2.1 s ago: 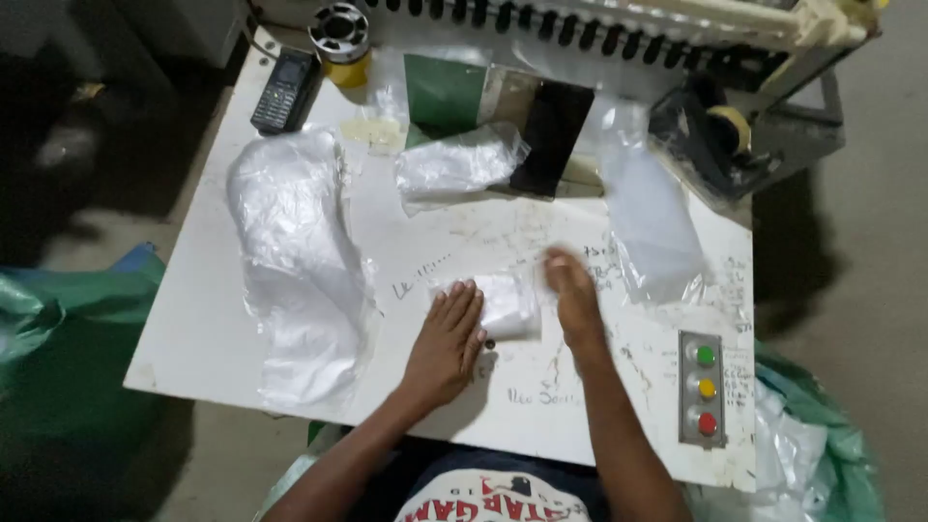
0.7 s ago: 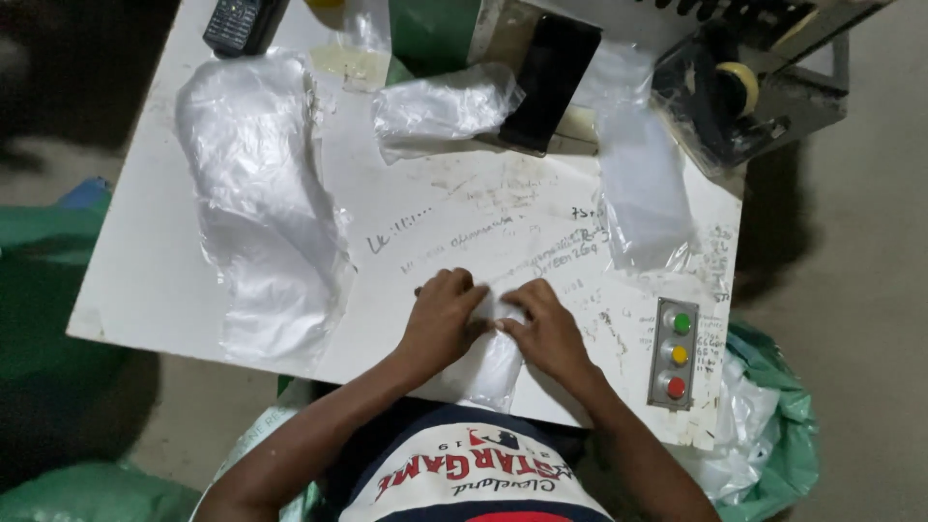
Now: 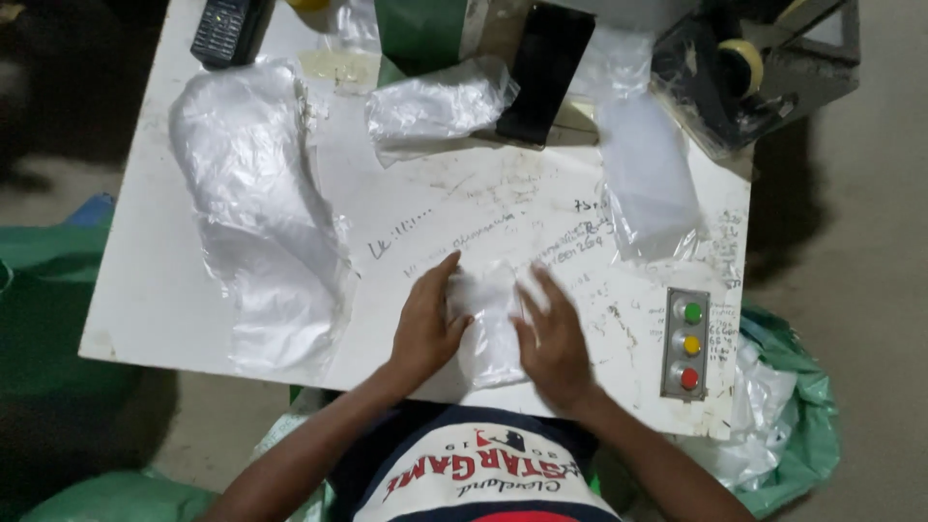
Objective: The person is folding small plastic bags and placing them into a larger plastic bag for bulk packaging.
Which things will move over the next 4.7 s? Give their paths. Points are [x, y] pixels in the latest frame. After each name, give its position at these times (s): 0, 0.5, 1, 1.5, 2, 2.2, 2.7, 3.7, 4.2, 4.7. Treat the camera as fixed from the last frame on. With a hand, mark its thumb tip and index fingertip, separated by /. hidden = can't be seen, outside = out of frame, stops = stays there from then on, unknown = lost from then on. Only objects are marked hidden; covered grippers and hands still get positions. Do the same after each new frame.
folded plastic bag packet: [490, 328] [490, 355] [495, 366] [448, 260] [462, 253] [464, 249] [481, 262] [386, 204] stops
bundle of clear plastic bags: [648, 181] [648, 181] [648, 181] [648, 181] [648, 181] [648, 181] [648, 181] [632, 193] [538, 290] [518, 277]
left hand: [467, 318]/[453, 255] [484, 309]/[481, 311] [487, 333]/[474, 338] [444, 272]/[442, 263] [471, 273]/[462, 270] [478, 274]/[472, 269] [500, 293]/[495, 301] [389, 235]/[362, 210] [542, 294]/[530, 292] [494, 294]/[497, 293]
right hand: [513, 313]/[515, 282] [500, 314]/[484, 300] [504, 327]/[514, 330] [833, 111]/[803, 112] [801, 81]/[829, 108] [797, 125]/[795, 127] [745, 204]/[743, 202] [620, 181]/[671, 152] [541, 274]/[548, 291] [549, 305]/[545, 281]

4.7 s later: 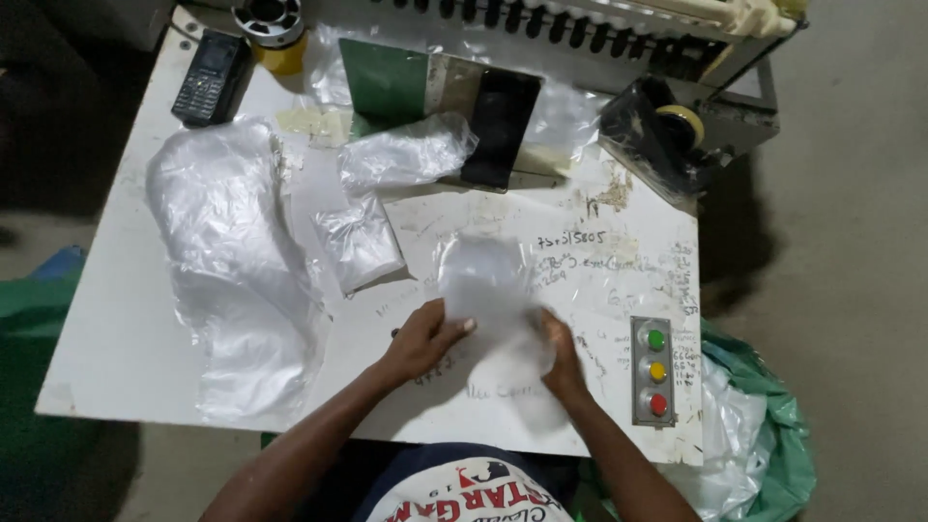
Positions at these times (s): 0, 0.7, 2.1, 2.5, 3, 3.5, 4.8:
bundle of clear plastic bags: [490, 307] [478, 311] [544, 332] [572, 336] [531, 329] [540, 291] [504, 318]
small clear wrapper bag: hidden hidden [479, 320] [456, 305] [501, 307] [536, 281] hidden
left hand: [467, 323]/[470, 323] [479, 305]/[471, 296] [440, 286]/[486, 317] [448, 301]/[452, 309] [481, 321]/[500, 300] [547, 296]/[533, 309] [473, 323]/[474, 276]
right hand: [520, 333]/[517, 310] [479, 321]/[473, 314] [546, 372]/[546, 336] [577, 345]/[584, 316] [527, 354]/[525, 325] [544, 321]/[549, 301] [446, 280]/[454, 238]

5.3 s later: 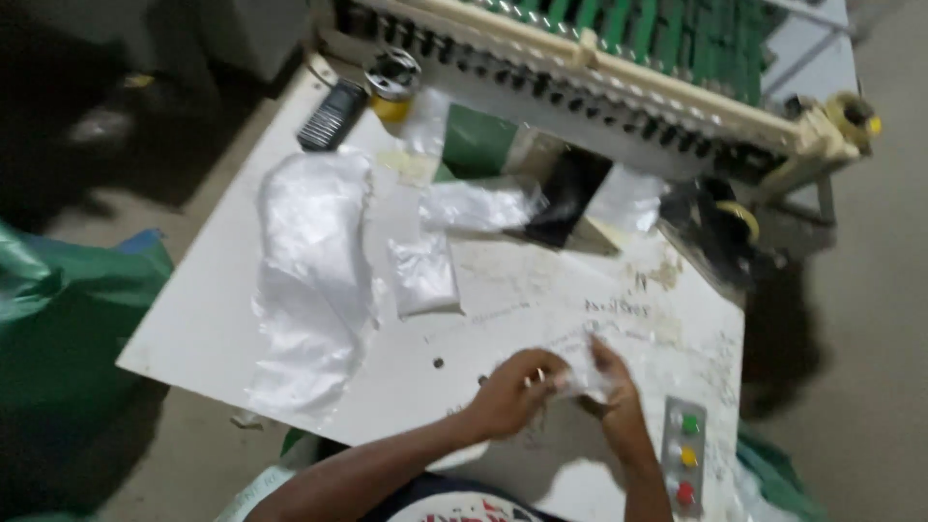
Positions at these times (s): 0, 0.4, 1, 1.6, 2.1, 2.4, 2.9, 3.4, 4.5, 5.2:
bundle of clear plastic bags: [580, 371] [509, 438] [508, 450] [513, 354] [520, 342] [520, 344] [519, 346] [518, 344] [514, 351] [506, 346]
left hand: [561, 376]/[564, 373] [505, 397]/[504, 376] [508, 420]/[503, 404] [501, 370]/[497, 365] [517, 371]/[515, 367] [528, 372]/[526, 364] [526, 377]/[525, 370] [527, 379]/[523, 370] [530, 387]/[530, 374] [505, 325]/[507, 322]
right hand: [571, 393]/[593, 342] [541, 419]/[538, 397] [524, 421]/[536, 427] [736, 266]/[780, 232] [754, 229]/[748, 256] [749, 274]/[742, 282] [764, 318]/[759, 315] [751, 277]/[758, 277] [751, 278]/[755, 283] [520, 363]/[521, 372]

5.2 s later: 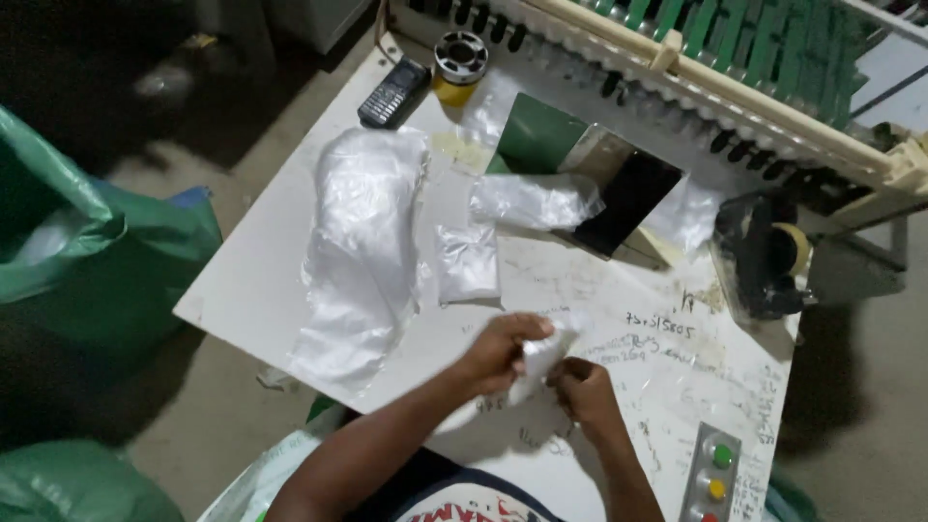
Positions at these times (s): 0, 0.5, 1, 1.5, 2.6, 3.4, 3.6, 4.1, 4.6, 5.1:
bundle of clear plastic bags: [542, 352] [510, 282] stops
bundle of clear plastic bags: [486, 113] [486, 113] [503, 103] [516, 304] [546, 383] [566, 419] [599, 432] [569, 447] [594, 449] [608, 456]
stack of clear plastic bags: [684, 215] [684, 215] [683, 200] [684, 321] [676, 328] stops
small clear wrapper bag: hidden hidden hidden hidden hidden hidden [419, 291] [440, 356] [539, 410] [549, 406]
left hand: [546, 332]/[547, 329] [457, 77]/[454, 108] [497, 121]/[484, 107] [497, 305]/[503, 291] [518, 379]/[523, 356] [558, 409]/[551, 399] [410, 343]/[403, 336] [417, 359]/[418, 353] [509, 356]/[537, 393] [539, 392]/[533, 387]
right hand: [551, 372]/[552, 381] [698, 199]/[708, 231] [668, 205]/[702, 206] [610, 388]/[653, 327] [543, 439]/[589, 387] [570, 419]/[583, 394] [595, 440]/[605, 419] [570, 452]/[578, 425] [580, 473]/[596, 440] outside/[624, 444]

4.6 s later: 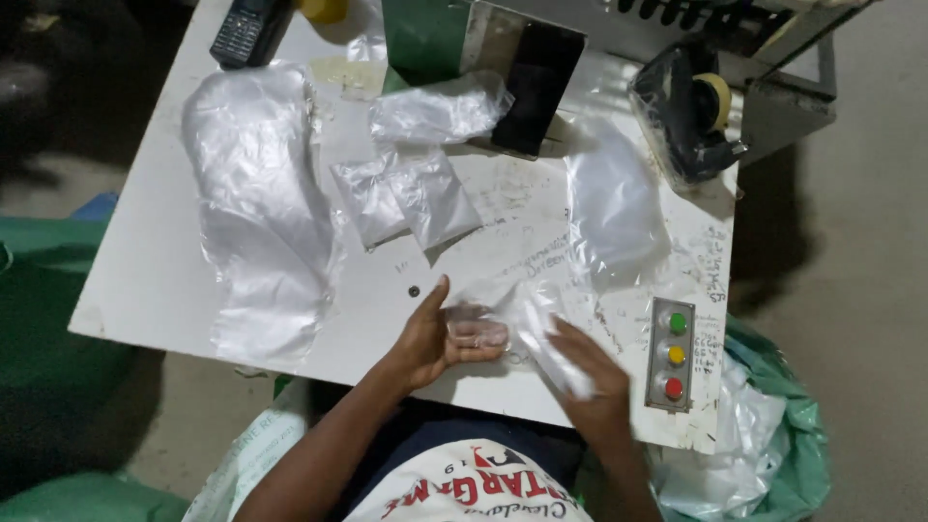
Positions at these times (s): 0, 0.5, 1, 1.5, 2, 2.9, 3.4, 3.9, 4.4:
bundle of clear plastic bags: [551, 345] [558, 347] [569, 337] [630, 329] [596, 322] [611, 283] [484, 305] [530, 325] [479, 304]
small clear wrapper bag: [490, 322] [497, 315] [514, 325] [519, 310] [560, 293] [612, 276] hidden hidden hidden
left hand: [446, 276]/[489, 306] [486, 304]/[479, 302] [495, 307]/[491, 279] [503, 286]/[500, 256] [538, 291]/[551, 295] [595, 330]/[592, 330] [504, 317]/[522, 293] [498, 322]/[507, 274] [512, 353]/[510, 351]
right hand: [541, 371]/[549, 336] [573, 408]/[572, 332] [575, 348]/[588, 337] [609, 341]/[629, 334] [592, 353]/[608, 313] [645, 282]/[599, 279] [521, 290]/[497, 296] [471, 263]/[481, 218] [594, 276]/[600, 249]

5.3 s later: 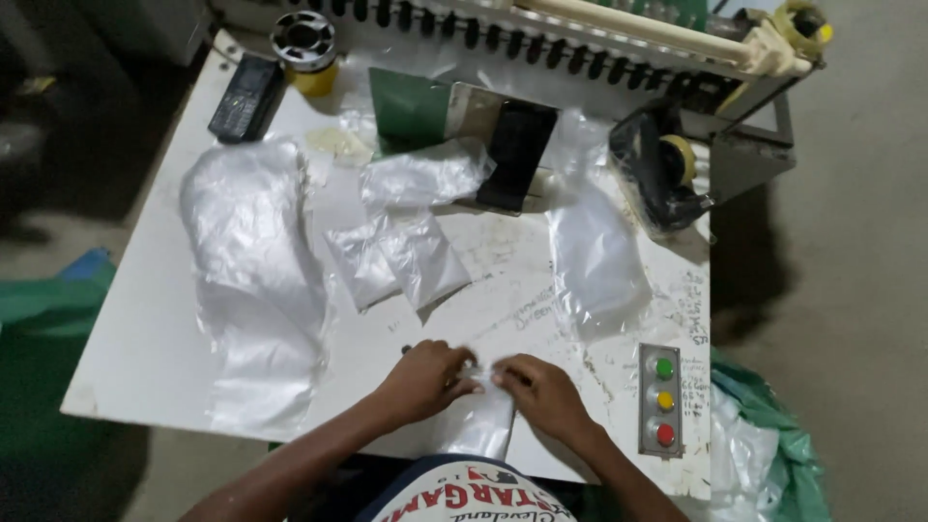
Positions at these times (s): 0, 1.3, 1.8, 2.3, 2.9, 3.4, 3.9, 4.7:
bundle of clear plastic bags: [476, 416] [472, 313] [470, 330] [485, 313] [498, 350] [398, 244] stops
stack of clear plastic bags: [597, 258] [597, 258] [597, 258] [597, 258] [597, 258] [593, 257] [552, 317] [531, 308]
left hand: [486, 389]/[473, 362] [487, 337]/[485, 327] [469, 309]/[474, 317] [480, 318]/[478, 316] [498, 345]/[500, 337] [424, 303]/[405, 233] [526, 345]/[486, 303] [502, 320]/[492, 324]
right hand: [497, 376]/[492, 369] [687, 246]/[683, 252] [487, 360]/[494, 373] [535, 314]/[542, 252] [509, 355]/[500, 334] [599, 258]/[639, 234] [540, 342]/[566, 321] [525, 379]/[590, 309]

